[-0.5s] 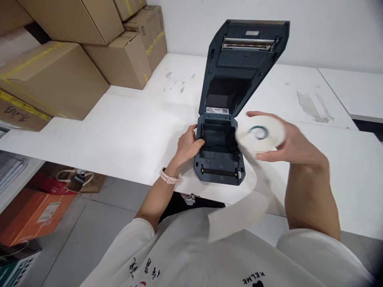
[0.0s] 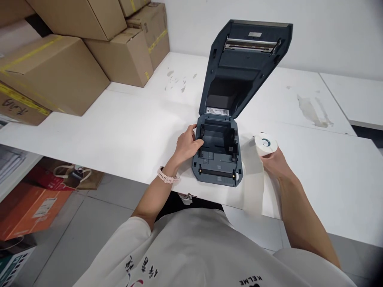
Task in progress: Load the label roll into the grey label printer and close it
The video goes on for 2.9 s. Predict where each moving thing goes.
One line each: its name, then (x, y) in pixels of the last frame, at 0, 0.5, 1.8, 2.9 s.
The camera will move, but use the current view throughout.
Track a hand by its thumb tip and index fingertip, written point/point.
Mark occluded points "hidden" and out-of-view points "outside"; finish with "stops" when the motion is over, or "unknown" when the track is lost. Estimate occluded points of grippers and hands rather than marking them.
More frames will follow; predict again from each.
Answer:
grey label printer: (218, 145) (214, 149) (224, 153) (220, 150)
white label roll: (265, 144) (223, 135) (222, 152) hidden
left hand: (199, 143)/(200, 128) (199, 143)/(199, 128) (224, 222)/(232, 209) (217, 201)/(211, 215)
right hand: (247, 155)/(256, 139) (220, 149)/(216, 122) (298, 114)/(265, 118) (232, 167)/(245, 141)

